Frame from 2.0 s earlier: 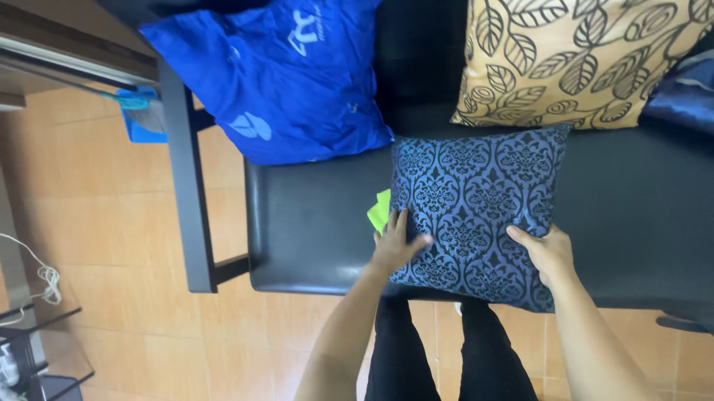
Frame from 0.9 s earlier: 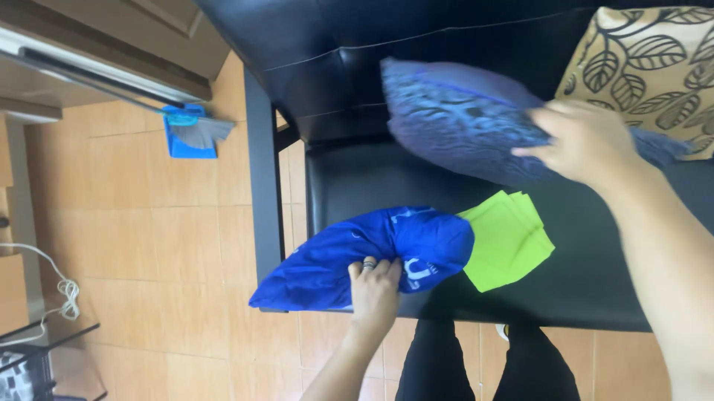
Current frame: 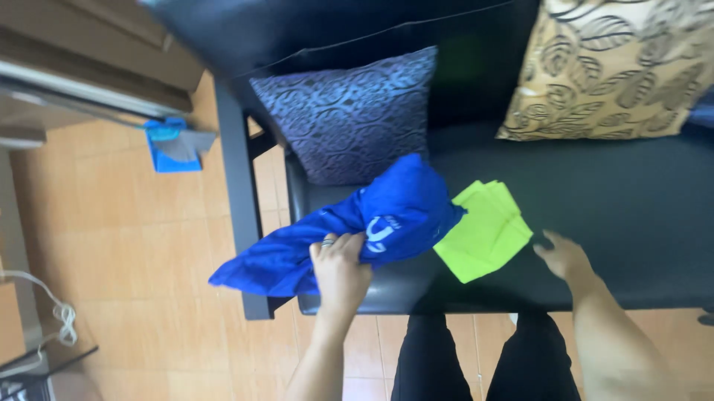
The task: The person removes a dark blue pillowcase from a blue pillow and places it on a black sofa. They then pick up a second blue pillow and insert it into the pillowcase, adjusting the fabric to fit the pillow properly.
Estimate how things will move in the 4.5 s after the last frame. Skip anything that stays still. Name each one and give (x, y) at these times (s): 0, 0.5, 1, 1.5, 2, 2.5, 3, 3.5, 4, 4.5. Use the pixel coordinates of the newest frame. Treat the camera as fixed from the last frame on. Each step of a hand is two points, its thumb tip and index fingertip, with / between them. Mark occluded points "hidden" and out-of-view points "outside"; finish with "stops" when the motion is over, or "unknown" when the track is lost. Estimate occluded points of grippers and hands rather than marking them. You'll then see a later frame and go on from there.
bright blue nautical print pillow: (351, 232) outside outside (705, 181) (712, 192) outside hidden hidden hidden hidden
dark blue satin pillowcase: (704, 109) (704, 109) (704, 109) (700, 99) (690, 178) (563, 216) (597, 248) (618, 243) (608, 238) (621, 276)
left hand: (366, 257)/(367, 237) (555, 187)/(544, 187) (587, 220)/(565, 188) (617, 250)/(599, 213) (609, 258)/(603, 224) (502, 243)/(478, 238) (577, 278)/(552, 247) (641, 265)/(649, 259) (575, 228)/(580, 224) outside/(707, 284)
right hand: (534, 246)/(546, 228) outside outside (713, 154)/outside (683, 209)/(682, 202) (582, 253)/(569, 228) outside outside outside outside

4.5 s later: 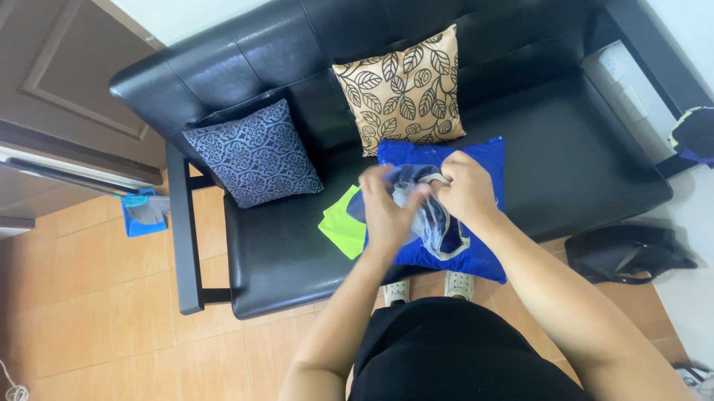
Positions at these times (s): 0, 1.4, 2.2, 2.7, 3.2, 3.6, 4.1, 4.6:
dark blue satin pillowcase: (426, 214) (430, 225) (433, 237) (440, 212) (435, 212) (435, 210) (447, 210) (450, 211)
left hand: (420, 184)/(389, 167) (426, 203)/(418, 180) (422, 188)/(425, 185) (374, 213)/(365, 202) (381, 199)/(376, 194) (366, 182)/(374, 182) (374, 184)/(372, 187) (378, 192)/(385, 197)
right hand: (434, 180)/(446, 182) (436, 191)/(440, 188) (423, 223)/(421, 173) (488, 163)/(483, 168) (473, 181)/(477, 185) (497, 182)/(498, 186) (511, 176)/(503, 181) (509, 180)/(505, 178)

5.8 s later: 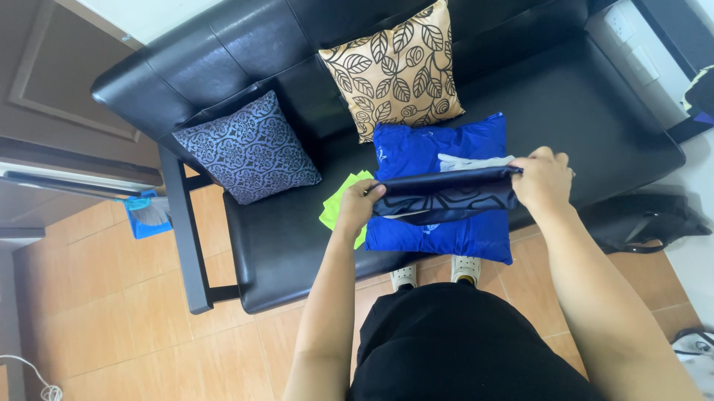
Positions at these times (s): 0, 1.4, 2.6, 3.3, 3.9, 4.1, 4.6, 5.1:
dark blue satin pillowcase: (446, 192) (441, 183) (438, 210) (434, 190) (443, 191) (447, 193) (421, 213) (454, 206)
left hand: (385, 190)/(383, 189) (358, 182)/(368, 172) (421, 189)/(413, 180) (404, 191)/(409, 175) (429, 198)/(414, 172) (416, 185)/(413, 175) (430, 182)/(428, 175) (421, 196)/(405, 174)
right hand: (515, 178)/(509, 168) (517, 162)/(516, 161) (439, 189)/(441, 183) (447, 179)/(455, 164) (456, 158)/(450, 161) (457, 160)/(448, 166) (431, 209)/(432, 156) (461, 162)/(451, 162)

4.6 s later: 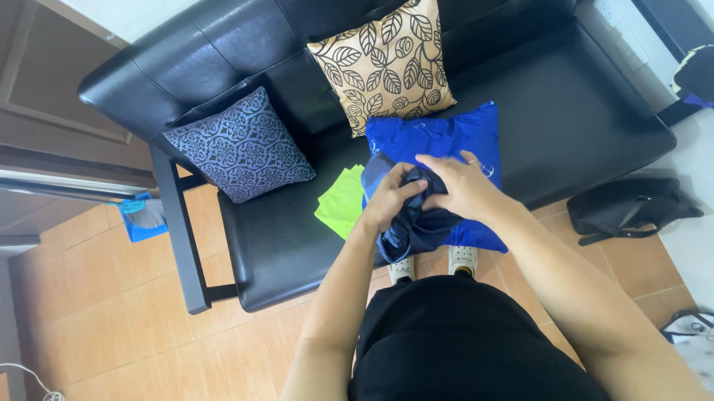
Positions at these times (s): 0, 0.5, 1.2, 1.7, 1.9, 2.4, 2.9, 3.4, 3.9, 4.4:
dark blue satin pillowcase: (415, 212) (448, 204) (448, 206) (414, 192) (436, 200) (438, 198) (434, 205) (440, 214) (440, 201) (415, 193)
left hand: (423, 181)/(421, 174) (416, 194)/(399, 173) (401, 175)/(393, 164) (419, 183)/(402, 154) (413, 191)/(397, 171) (413, 183)/(380, 156) (408, 177)/(416, 173) (423, 201)/(393, 159) (381, 187)/(390, 175) (418, 199)/(402, 150)
right hand: (425, 207)/(424, 155) (454, 159)/(444, 159) (484, 168)/(493, 179) (427, 177)/(425, 161) (433, 172)/(428, 165) (468, 151)/(454, 158) (469, 147)/(472, 138) (445, 172)/(448, 172) (475, 172)/(484, 175) (430, 188)/(422, 174)

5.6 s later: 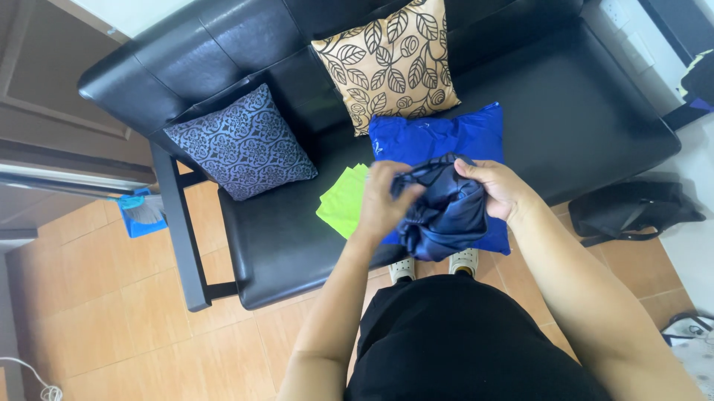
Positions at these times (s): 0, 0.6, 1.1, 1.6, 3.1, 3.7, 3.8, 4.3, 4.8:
dark blue satin pillowcase: (441, 208) (444, 193) (448, 197) (447, 185) (422, 211) (446, 193) (447, 174) (428, 192) (458, 197)
left hand: (418, 189)/(408, 171) (421, 176)/(414, 170) (433, 195)/(431, 165) (409, 174)/(413, 177) (412, 176)/(412, 176) (424, 197)/(426, 191) (420, 190)/(425, 183) (412, 167)/(411, 165) (451, 210)/(431, 197)
right hand: (460, 163)/(447, 168) (460, 184)/(447, 167) (440, 188)/(434, 180) (468, 163)/(483, 138) (421, 189)/(429, 181) (449, 143)/(456, 132) (458, 141)/(471, 111) (445, 180)/(445, 180) (450, 160)/(454, 162)

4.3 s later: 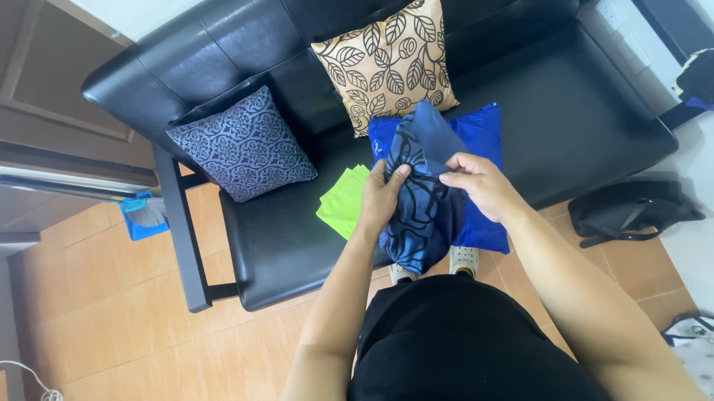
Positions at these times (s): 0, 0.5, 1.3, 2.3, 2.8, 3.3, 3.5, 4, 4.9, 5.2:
dark blue satin pillowcase: (424, 192) (454, 196) (422, 212) (441, 194) (438, 191) (449, 169) (421, 167) (417, 191) (448, 211) (446, 198)
left hand: (408, 166)/(407, 164) (448, 209)/(428, 196) (416, 180)/(423, 179) (407, 179)/(403, 174) (414, 175)/(419, 171) (405, 188)/(399, 180) (388, 165)/(397, 167) (339, 168)/(337, 174) (402, 173)/(402, 168) (379, 203)/(376, 188)
right hand: (441, 179)/(441, 178) (446, 159)/(450, 161) (446, 193)/(452, 193) (456, 182)/(466, 170) (441, 183)/(443, 159) (485, 128)/(498, 107) (445, 205)/(452, 164) (465, 179)/(460, 173) (473, 182)/(469, 161) (514, 171)/(510, 158)

